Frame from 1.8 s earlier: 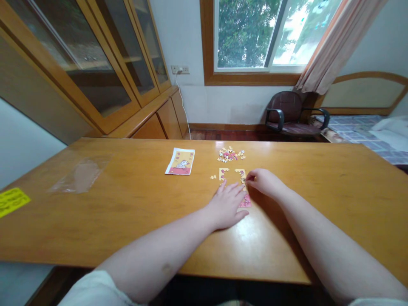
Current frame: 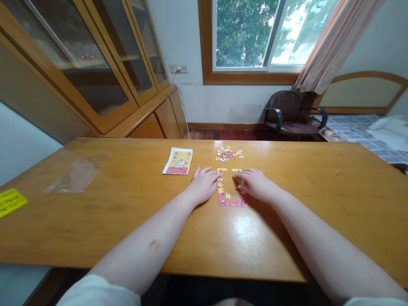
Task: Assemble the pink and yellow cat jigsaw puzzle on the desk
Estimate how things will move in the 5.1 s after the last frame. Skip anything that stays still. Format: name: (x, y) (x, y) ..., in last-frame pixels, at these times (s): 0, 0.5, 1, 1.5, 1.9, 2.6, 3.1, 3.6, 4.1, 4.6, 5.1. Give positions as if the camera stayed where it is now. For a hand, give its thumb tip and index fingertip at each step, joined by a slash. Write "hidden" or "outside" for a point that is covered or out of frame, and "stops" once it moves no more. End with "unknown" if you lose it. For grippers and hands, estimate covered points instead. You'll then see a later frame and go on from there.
left hand: (215, 182)/(222, 176) (217, 184)/(216, 184) (219, 185)/(217, 184) (219, 185)/(217, 184) (232, 198)/(232, 196) (244, 215)/(244, 197) (244, 216)/(244, 198) (236, 192)/(236, 177) (238, 193)/(239, 178) (239, 193)/(239, 179) (225, 186)/(226, 185)
right hand: (238, 188)/(233, 179) (228, 192)/(228, 193) (231, 192)/(231, 192) (230, 192)/(229, 192) (248, 176)/(246, 178) (240, 182)/(245, 184) (241, 182)/(246, 185) (241, 181)/(245, 182) (241, 180)/(245, 182) (241, 183)/(246, 184) (239, 185)/(245, 186)

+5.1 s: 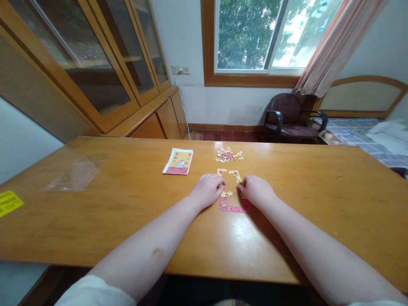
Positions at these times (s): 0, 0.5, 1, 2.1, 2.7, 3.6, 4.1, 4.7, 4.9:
left hand: (224, 187)/(225, 186) (219, 195)/(220, 189) (222, 211)/(220, 194) (215, 174)/(212, 177) (214, 171)/(211, 176) (212, 170)/(209, 174) stops
right hand: (239, 186)/(245, 187) (240, 193)/(242, 190) (247, 208)/(244, 192) (219, 151)/(217, 151) (209, 153)/(211, 153) (236, 157)/(234, 155) (230, 160)/(230, 153) (235, 159)/(231, 156) (230, 162)/(227, 157)

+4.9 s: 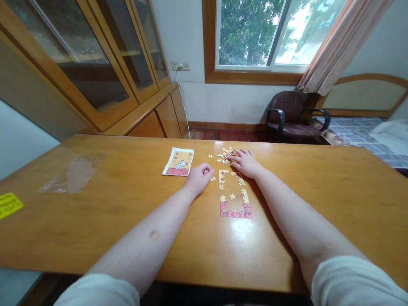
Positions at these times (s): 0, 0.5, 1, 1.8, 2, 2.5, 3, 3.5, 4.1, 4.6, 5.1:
left hand: (213, 170)/(210, 175) (213, 170)/(210, 175) (213, 170)/(210, 175) (214, 170)/(210, 175) (214, 171)/(210, 175) (213, 170)/(210, 175) (213, 170)/(209, 174) (211, 170)/(209, 175) (213, 180)/(215, 178) (212, 179)/(212, 179) (221, 185)/(224, 175)
right hand: (232, 163)/(228, 157) (233, 162)/(231, 157) (231, 164)/(229, 155) (232, 159)/(233, 150) (232, 158)/(235, 151) (232, 161)/(232, 154) (249, 145)/(245, 142) (252, 170)/(250, 175) (248, 173)/(247, 178) (243, 177)/(237, 177) (241, 180)/(239, 174)

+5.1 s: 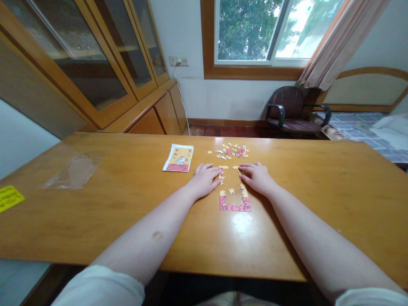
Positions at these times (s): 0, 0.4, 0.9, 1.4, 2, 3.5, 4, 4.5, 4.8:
left hand: (221, 181)/(224, 171) (209, 171)/(213, 170) (220, 185)/(221, 184) (220, 182)/(223, 176) (219, 184)/(218, 184) (218, 179)/(223, 174) (221, 180)/(222, 169) (220, 179)/(222, 169) (201, 161)/(205, 158)
right hand: (240, 176)/(238, 170) (246, 167)/(244, 166) (238, 175)/(238, 178) (245, 168)/(242, 170) (244, 168)/(242, 170) (243, 169)/(241, 171) (240, 174)/(238, 168) (242, 172)/(239, 169) (252, 164)/(247, 164)

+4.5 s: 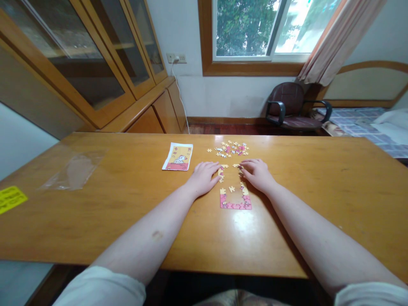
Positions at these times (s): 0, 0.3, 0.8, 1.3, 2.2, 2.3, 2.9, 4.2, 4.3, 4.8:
left hand: (220, 177)/(222, 167) (200, 159)/(205, 157) (205, 162)/(208, 162) (208, 174)/(211, 173) (216, 177)/(217, 175) (224, 190)/(222, 185) (229, 203)/(222, 190) (228, 203)/(227, 193) (229, 201)/(227, 194) (229, 203)/(229, 200)
right hand: (242, 169)/(239, 167) (252, 162)/(247, 161) (248, 164)/(244, 163) (232, 189)/(230, 187) (246, 182)/(246, 180) (246, 190)/(246, 184) (247, 192)/(246, 183) (247, 188)/(243, 181) stops

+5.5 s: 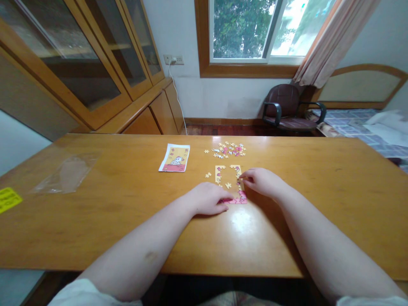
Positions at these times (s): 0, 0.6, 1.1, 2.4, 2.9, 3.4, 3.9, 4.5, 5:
left hand: (227, 208)/(230, 205) (223, 190)/(222, 192) (222, 190)/(220, 191) (219, 189)/(218, 190) (208, 175)/(209, 175) (207, 177)/(204, 176) (209, 177)/(212, 175) (207, 180)/(208, 181) (212, 177)/(215, 175)
right hand: (246, 181)/(240, 181) (247, 182)/(240, 183) (244, 179)/(240, 180) (242, 187)/(240, 187) (242, 185)/(240, 187) (236, 180)/(235, 182) (237, 176)/(235, 177) (232, 181)/(231, 181) (224, 203)/(218, 194)

